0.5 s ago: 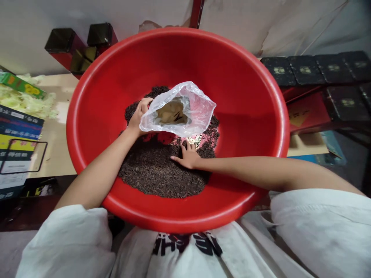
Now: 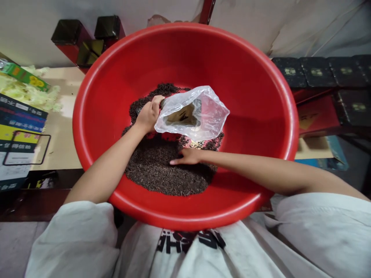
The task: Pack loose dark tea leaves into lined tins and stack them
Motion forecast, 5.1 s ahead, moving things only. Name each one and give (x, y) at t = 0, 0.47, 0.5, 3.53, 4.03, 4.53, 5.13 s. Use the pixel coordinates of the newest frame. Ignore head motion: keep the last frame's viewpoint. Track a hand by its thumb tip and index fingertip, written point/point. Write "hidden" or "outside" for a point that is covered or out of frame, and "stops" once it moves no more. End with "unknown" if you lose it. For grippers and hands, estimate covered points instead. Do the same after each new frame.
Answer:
red rectangular tea tin: (181, 117) (179, 108) (178, 108) (179, 120) (167, 98) (178, 113) (178, 116)
clear plastic liner bag: (192, 114) (190, 98) (190, 98) (186, 114) (164, 77) (184, 108) (186, 112)
loose dark tea leaves: (168, 168) (171, 166) (171, 166) (158, 161) (158, 161) (158, 161) (161, 165)
left hand: (162, 109)/(165, 99) (174, 126)/(162, 93) (174, 126)/(162, 94) (167, 116)/(168, 98) (167, 115)/(158, 103) (158, 107)/(160, 94) (158, 109)/(163, 96)
right hand: (172, 163)/(181, 161) (194, 148)/(199, 155) (192, 149)/(196, 158) (175, 110)/(178, 100) (168, 165)/(167, 159) (158, 136)/(159, 129) (167, 183)/(162, 169)

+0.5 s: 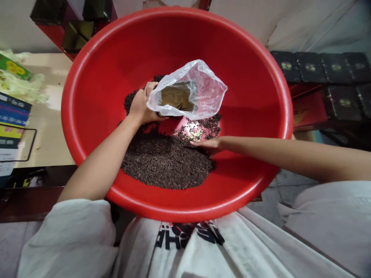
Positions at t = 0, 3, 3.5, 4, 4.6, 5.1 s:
red rectangular tea tin: (176, 100) (177, 114) (164, 90) (175, 106) (176, 109) (177, 112)
clear plastic liner bag: (188, 90) (185, 107) (161, 66) (183, 101) (184, 105) (185, 109)
loose dark tea leaves: (168, 161) (157, 155) (157, 155) (157, 155) (159, 159) (167, 147)
left hand: (172, 119)/(160, 85) (165, 109)/(165, 89) (164, 108)/(155, 95) (155, 99)/(157, 85) (155, 102)/(160, 87) (156, 100)/(161, 88)
right hand: (189, 143)/(193, 152) (175, 102)/(178, 91) (167, 158)/(166, 153) (155, 130)/(155, 124) (165, 177)/(159, 164) (182, 176)/(175, 164)

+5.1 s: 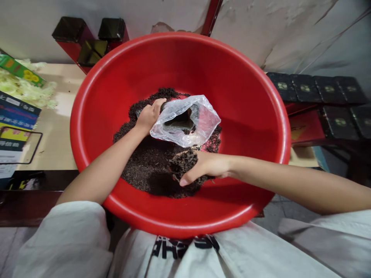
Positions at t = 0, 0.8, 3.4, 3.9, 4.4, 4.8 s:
red rectangular tea tin: (179, 123) (170, 126) (171, 106) (171, 111) (171, 116) (171, 120)
clear plastic liner bag: (187, 120) (175, 115) (179, 98) (175, 101) (171, 104) (167, 106)
loose dark tea leaves: (171, 166) (179, 116) (167, 176) (167, 171) (183, 155) (184, 100)
right hand: (183, 190)/(176, 177) (179, 130)/(173, 115) (151, 182)/(146, 176) (158, 169)/(158, 164) (181, 169)/(176, 161) (172, 109)/(172, 104)

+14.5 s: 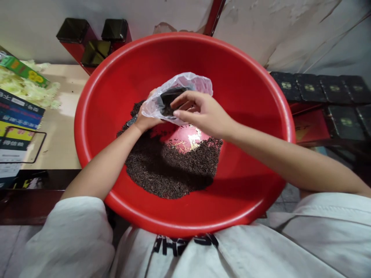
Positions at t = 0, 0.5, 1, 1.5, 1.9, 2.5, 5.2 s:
red rectangular tea tin: hidden hidden (169, 101) (162, 88) (159, 88) (155, 81) (168, 106)
clear plastic liner bag: hidden hidden (173, 81) (166, 64) (167, 68) (166, 57) (175, 92)
black tin lid with gold emblem: (131, 122) (131, 122) (151, 127) (170, 132) (177, 120) (180, 126) (180, 126)
right hand: (173, 114)/(169, 109) (161, 152)/(161, 137) (143, 127)/(138, 124) (178, 134)/(177, 130) (170, 125)/(180, 117) (121, 139)/(128, 128) (173, 115)/(173, 109)

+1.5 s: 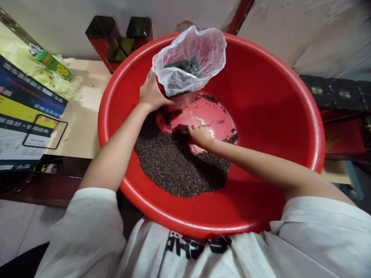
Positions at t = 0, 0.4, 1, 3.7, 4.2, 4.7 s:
red rectangular tea tin: (181, 85) (179, 84) (176, 78) (185, 104) (187, 107) (189, 109)
clear plastic liner bag: (190, 60) (190, 65) (191, 54) (195, 90) (195, 98) (196, 105)
black tin lid with gold emblem: (184, 130) (191, 119) (194, 125) (194, 125) (194, 125) hidden
loose dark tea leaves: (179, 164) (179, 164) (179, 164) (179, 164) (179, 164) (191, 169)
left hand: (179, 101)/(163, 73) (175, 103)/(166, 68) (173, 98)/(160, 57) (186, 116)/(176, 88) unknown
right hand: (191, 133)/(190, 128) (184, 123)/(194, 116) (135, 133)/(141, 123) (195, 112)/(195, 106) (186, 177)/(192, 154) (188, 182)/(187, 171)

